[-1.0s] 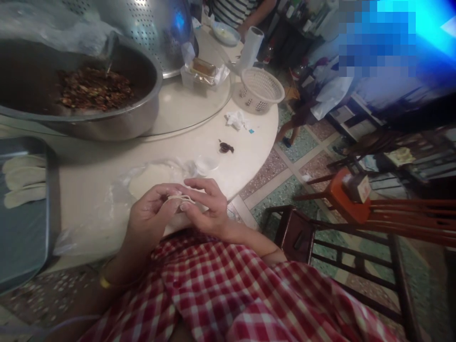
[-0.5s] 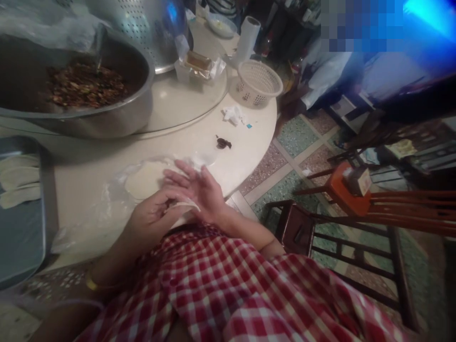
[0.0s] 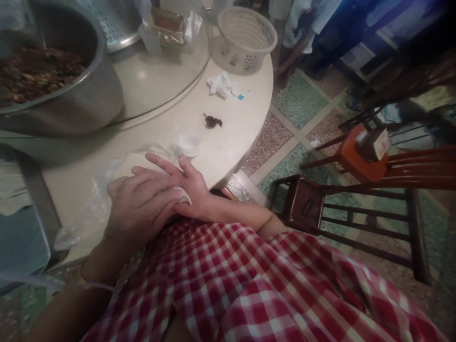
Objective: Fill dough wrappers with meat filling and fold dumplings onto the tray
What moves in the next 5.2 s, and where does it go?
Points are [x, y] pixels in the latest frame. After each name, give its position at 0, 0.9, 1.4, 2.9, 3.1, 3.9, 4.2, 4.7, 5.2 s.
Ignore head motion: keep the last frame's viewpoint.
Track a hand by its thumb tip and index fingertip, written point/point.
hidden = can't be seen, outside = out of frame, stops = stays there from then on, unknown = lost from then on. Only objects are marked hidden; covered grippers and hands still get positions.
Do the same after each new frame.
folded dumpling: [181, 196] [186, 193] [190, 194] stops
left hand: [175, 195]/[178, 196] [197, 199]/[195, 200] [182, 191]/[185, 192] [182, 190]/[188, 185] [182, 193]/[184, 192] [185, 193]/[187, 183] [179, 192]/[183, 193] [179, 190]/[178, 193] [173, 191]/[174, 195]

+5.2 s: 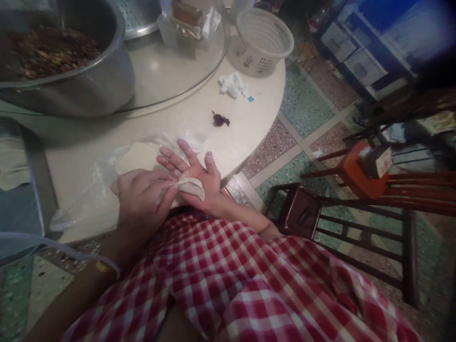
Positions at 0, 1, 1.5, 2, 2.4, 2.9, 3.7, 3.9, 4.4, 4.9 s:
folded dumpling: [190, 187] [183, 193] [186, 198] [186, 201] [187, 201] [185, 197] [183, 195] stops
left hand: [174, 185]/[174, 189] [178, 187]/[180, 189] [181, 194]/[185, 192] unknown
right hand: [205, 154]/[175, 138] [190, 159]/[160, 152] [180, 168]/[153, 162] [180, 172]/[149, 170] [180, 171]/[155, 173] [186, 169]/[155, 175] [194, 164]/[166, 157] [196, 162]/[167, 157] [200, 162]/[171, 156] [203, 159]/[174, 153]

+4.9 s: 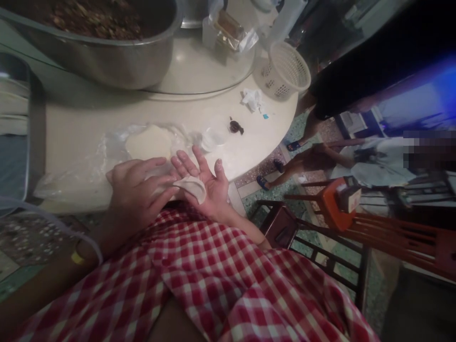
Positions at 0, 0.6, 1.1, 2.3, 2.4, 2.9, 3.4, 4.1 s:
folded dumpling: [192, 187] [188, 189] [185, 191] [185, 198] stops
left hand: [174, 185]/[173, 180] [177, 183]/[179, 183] [172, 184]/[177, 183] [185, 196]/[192, 191] [186, 197]/[190, 194] [187, 196]/[191, 195] [191, 200]/[195, 200] [176, 190]/[183, 189]
right hand: [216, 159]/[190, 146] [208, 161]/[182, 148] [203, 163]/[177, 148] [189, 167]/[163, 162] [189, 167]/[163, 161] [189, 170]/[161, 165] [188, 169]/[164, 169] [193, 167]/[170, 161]

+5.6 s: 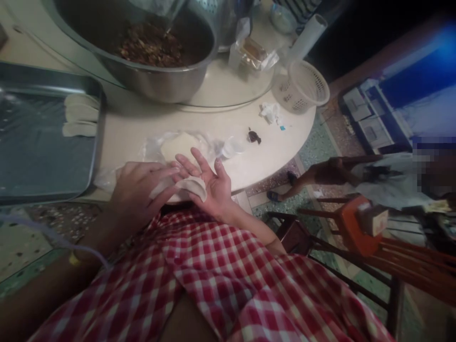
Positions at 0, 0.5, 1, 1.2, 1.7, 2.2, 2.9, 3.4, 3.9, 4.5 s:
folded dumpling: [192, 186] [115, 181] [79, 147] [85, 149] [88, 151] [69, 140] stops
left hand: [177, 185]/[177, 175] [84, 178]/[95, 178] [62, 136]/[61, 144] [75, 141]/[73, 148] [77, 139]/[80, 147] [41, 142]/[59, 136] [180, 135]/[185, 134] [177, 134]/[184, 135] [175, 133]/[181, 135] [168, 132]/[173, 133]
right hand: [214, 156]/[189, 150] [152, 143]/[113, 141] [196, 135]/[172, 133] [204, 132]/[179, 130] [217, 130]/[196, 125] [222, 136]/[210, 129] [206, 170]/[200, 168] [203, 171]/[198, 166] [189, 150]/[184, 133] [182, 146]/[180, 126]

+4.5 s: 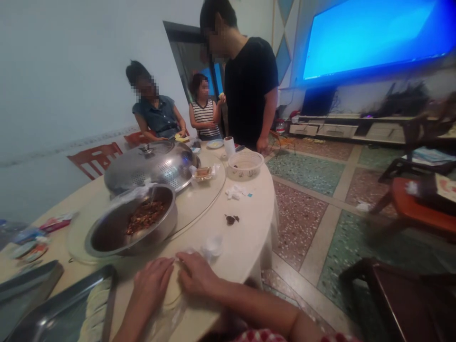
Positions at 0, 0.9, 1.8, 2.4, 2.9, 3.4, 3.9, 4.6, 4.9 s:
left hand: [168, 267]/[174, 262] [170, 267]/[175, 266] [166, 281]/[168, 279] [166, 273]/[166, 289] [169, 267]/[164, 286] [169, 270]/[168, 285] [170, 273]/[171, 285] [162, 281]/[167, 288] [139, 303]/[150, 301]
right hand: [180, 274]/[175, 255] [186, 267]/[176, 258] [185, 272]/[177, 262] [186, 273]/[177, 264] [186, 272]/[177, 264] [174, 266]/[167, 258] [181, 259]/[172, 254] [177, 275]/[165, 269] [170, 268]/[165, 258]

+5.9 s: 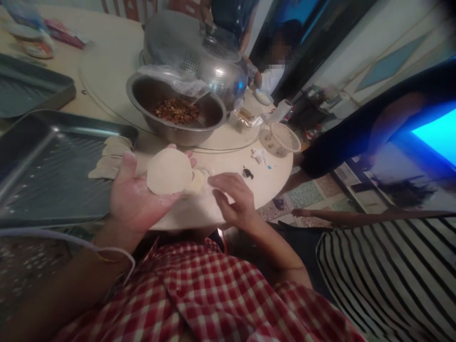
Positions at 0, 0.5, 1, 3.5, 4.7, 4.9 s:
round dough wrapper: [170, 172] [190, 157] [179, 158] [175, 154] [184, 168] [184, 165]
metal spoon: [199, 98] [199, 98] [195, 102] hidden [192, 165] [194, 152]
left hand: [135, 152]/[173, 149] [169, 132]/[193, 136] [151, 139]/[184, 136] [148, 142]/[180, 133] [166, 150]/[191, 148] [163, 147]/[190, 145]
right hand: [217, 191]/[203, 185] [248, 89]/[242, 88] [200, 91]/[200, 91] unknown

